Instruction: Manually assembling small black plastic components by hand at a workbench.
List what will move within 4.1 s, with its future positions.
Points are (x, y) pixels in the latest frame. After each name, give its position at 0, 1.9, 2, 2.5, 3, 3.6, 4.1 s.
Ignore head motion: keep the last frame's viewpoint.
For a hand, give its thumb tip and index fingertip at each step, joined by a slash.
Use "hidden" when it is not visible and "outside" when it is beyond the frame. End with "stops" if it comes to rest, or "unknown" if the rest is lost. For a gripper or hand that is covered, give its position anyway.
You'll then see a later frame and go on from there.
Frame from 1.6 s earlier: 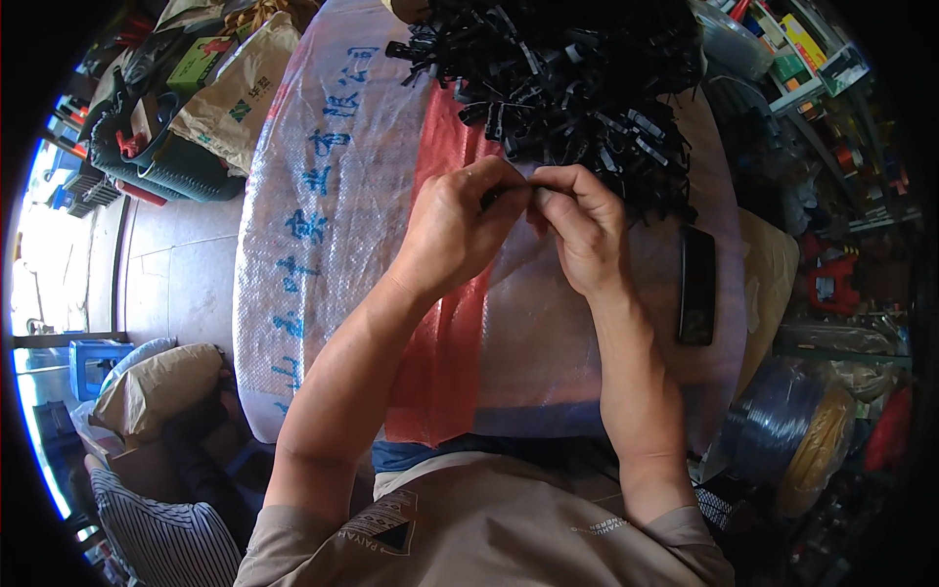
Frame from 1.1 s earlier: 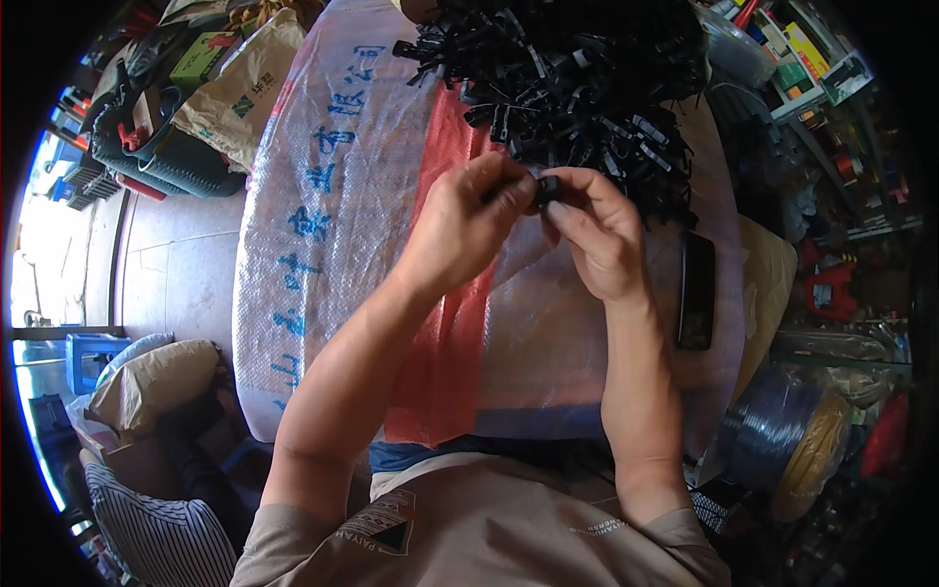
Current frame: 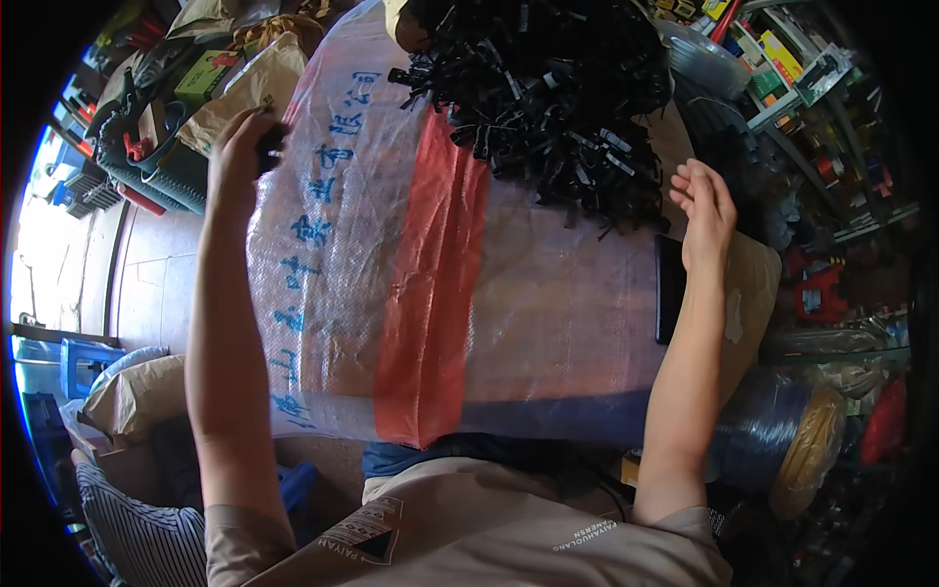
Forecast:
pile of black plastic parts: (540, 95) (503, 158) (507, 125) stops
small black plastic clip: hidden (536, 329) (536, 329) (501, 335) (552, 202) (540, 192) (519, 190)
left hand: (263, 118)/(272, 111) (414, 180)/(402, 155) (400, 170)/(386, 145) (383, 209)/(386, 182) (522, 220)/(518, 189) (538, 217)/(522, 175) (511, 203)/(509, 197)
right hand: (689, 166)/(679, 157) (567, 247)/(569, 223) (554, 240)/(551, 209) (506, 354)/(511, 335) (597, 195)/(580, 188) (580, 184)/(564, 168) (536, 198)/(527, 180)

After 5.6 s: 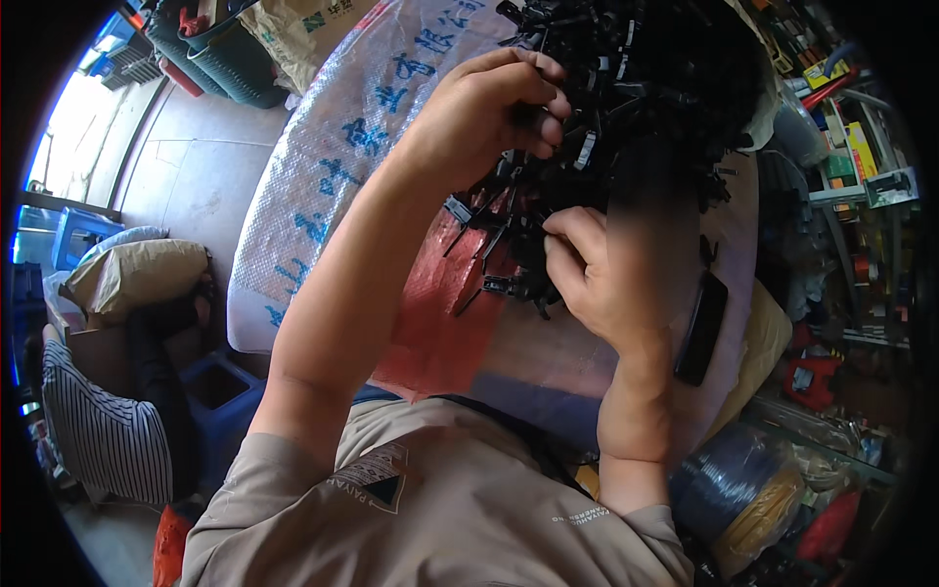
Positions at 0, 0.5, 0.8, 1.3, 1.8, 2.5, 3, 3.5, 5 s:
small black plastic clip: (543, 235) (644, 180) (642, 195) (646, 190) (644, 187) (631, 144) (634, 157) (627, 207) hidden
left hand: (543, 74)/(564, 71) (626, 162)/(626, 142) (621, 147)/(628, 130) (635, 200)/(626, 223) (630, 202)/(639, 182) (619, 150)/(631, 139) (623, 161)/(637, 152) (622, 224)/(624, 189) (623, 194)/(626, 177)
right hand: (548, 237)/(547, 215) (661, 203)/(649, 188) (681, 195)/(671, 183) (659, 209)/(665, 180) (660, 195)/(658, 180) (651, 218)/(661, 188) (639, 229)/(646, 217) (631, 223)/(631, 223) (652, 199)/(652, 179)

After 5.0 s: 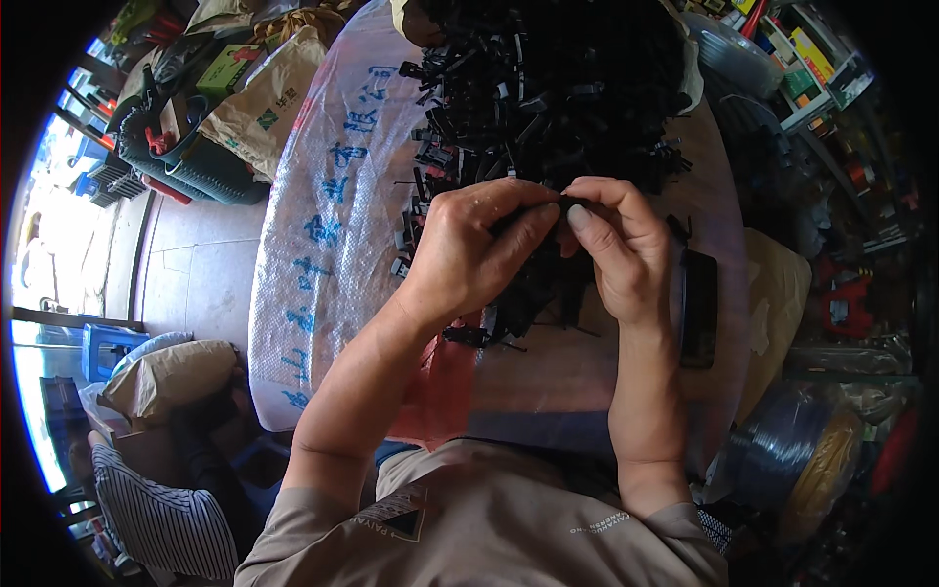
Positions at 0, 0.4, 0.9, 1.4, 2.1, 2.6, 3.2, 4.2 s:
small black plastic clip: (563, 203) (570, 211) (572, 213) (569, 193) (562, 191) (561, 227) (438, 141) hidden
small black plastic clip: hidden hidden hidden hidden hidden hidden (536, 271) (583, 207)
handful of black plastic clips: hidden hidden hidden hidden (498, 247) (523, 236) (414, 187) hidden
left hand: (546, 218)/(547, 199) (553, 225)/(556, 211) (555, 226)/(555, 214) (545, 203)/(546, 202) (536, 185)/(556, 183) (553, 251)/(550, 209) (398, 119)/(453, 112) (572, 244)/(564, 185)
right hand: (577, 211)/(572, 191) (584, 215)/(575, 200) (587, 223)/(579, 206) (587, 219)/(578, 185) (594, 237)/(576, 201) (573, 240)/(568, 241) (538, 280)/(527, 242) (615, 201)/(605, 179)

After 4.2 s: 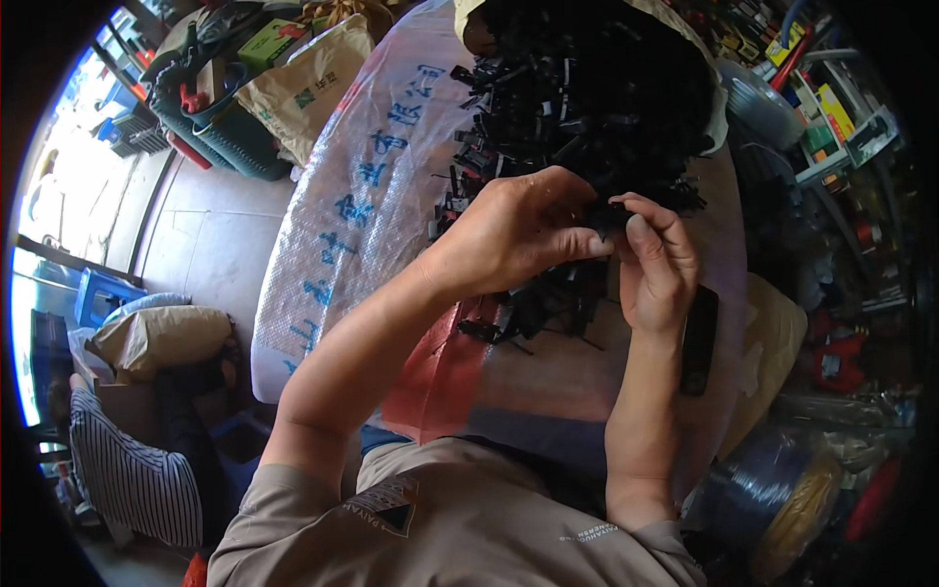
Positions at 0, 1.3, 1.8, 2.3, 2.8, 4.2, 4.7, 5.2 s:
small black plastic clip: (609, 223) (604, 221) (561, 207) hidden hidden hidden hidden hidden
small black plastic clip: hidden hidden hidden (622, 235) (612, 217) (591, 227) (454, 173) hidden
handful of black plastic clips: hidden hidden hidden (492, 219) (523, 212) (556, 239) (451, 178) (520, 206)
left hand: (597, 254)/(594, 201) (588, 232)/(590, 213) (551, 215)/(560, 188) (525, 165)/(535, 175) (586, 241)/(570, 189) (576, 247)/(590, 206) (454, 124)/(477, 127) (567, 208)/(563, 184)
right hand: (638, 222)/(632, 201) (603, 236)/(601, 233) (571, 264)/(574, 254) (633, 234)/(627, 215) (642, 223)/(644, 200) (597, 244)/(589, 238) (595, 244)/(610, 219) (591, 232)/(598, 219)

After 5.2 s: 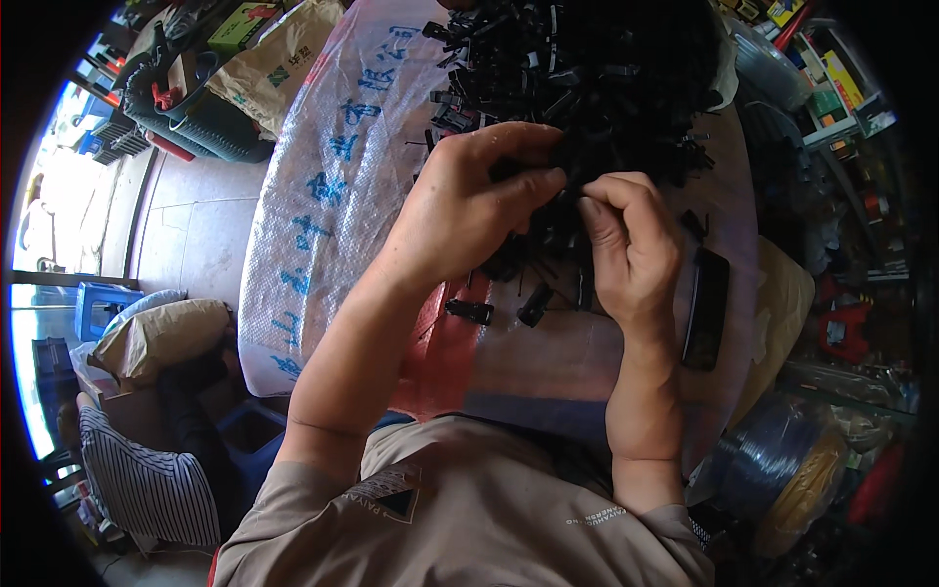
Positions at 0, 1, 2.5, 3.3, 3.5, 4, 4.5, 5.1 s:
small black plastic clip: (572, 173) (603, 181) (556, 169) hidden hidden hidden hidden hidden
small black plastic clip: hidden hidden hidden (593, 139) (585, 150) (602, 188) (608, 193) (607, 214)
handful of black plastic clips: (506, 170) (548, 203) (522, 215) (510, 167) (515, 181) (549, 205) (552, 213) (556, 221)
left hand: (560, 172)/(555, 144) (593, 203)/(591, 191) (539, 170)/(571, 168) (565, 161)/(561, 135) (571, 175)/(575, 140) (584, 212)/(586, 186) (577, 211)/(583, 184) (588, 240)/(600, 191)
right hand: (590, 198)/(597, 183) (619, 202)/(614, 180) (617, 187)/(626, 171) (617, 203)/(624, 181) (597, 215)/(604, 192) (609, 202)/(611, 188) (612, 204)/(622, 181) (606, 230)/(616, 229)

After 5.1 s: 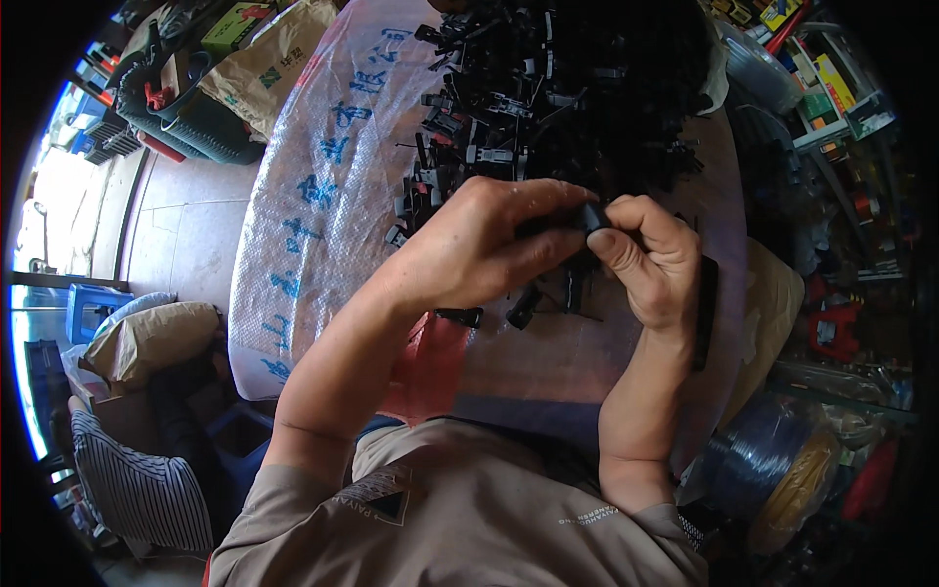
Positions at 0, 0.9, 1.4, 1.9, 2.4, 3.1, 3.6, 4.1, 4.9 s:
small black plastic clip: (591, 219) (428, 119) hidden hidden hidden hidden hidden hidden hidden
small black plastic clip: hidden hidden (535, 169) (524, 181) (532, 155) (574, 186) (578, 196) (581, 186) (556, 217)
handful of black plastic clips: (540, 226) (407, 149) (432, 167) (467, 158) (492, 175) (527, 200) hidden hidden (522, 221)
left hand: (572, 244)/(584, 195) (396, 89)/(423, 78) (441, 105)/(462, 104) (511, 141)/(515, 132) (518, 164)/(519, 148) (559, 212)/(556, 190) (559, 211)/(560, 191) (561, 197)/(571, 177) (548, 230)/(551, 200)
right hand: (591, 234)/(600, 233) (513, 194)/(503, 163) (559, 180)/(555, 159) (564, 211)/(550, 188) (542, 230)/(537, 202) (590, 197)/(586, 181) (589, 207)/(592, 183) (600, 207)/(599, 197) (578, 228)/(573, 224)

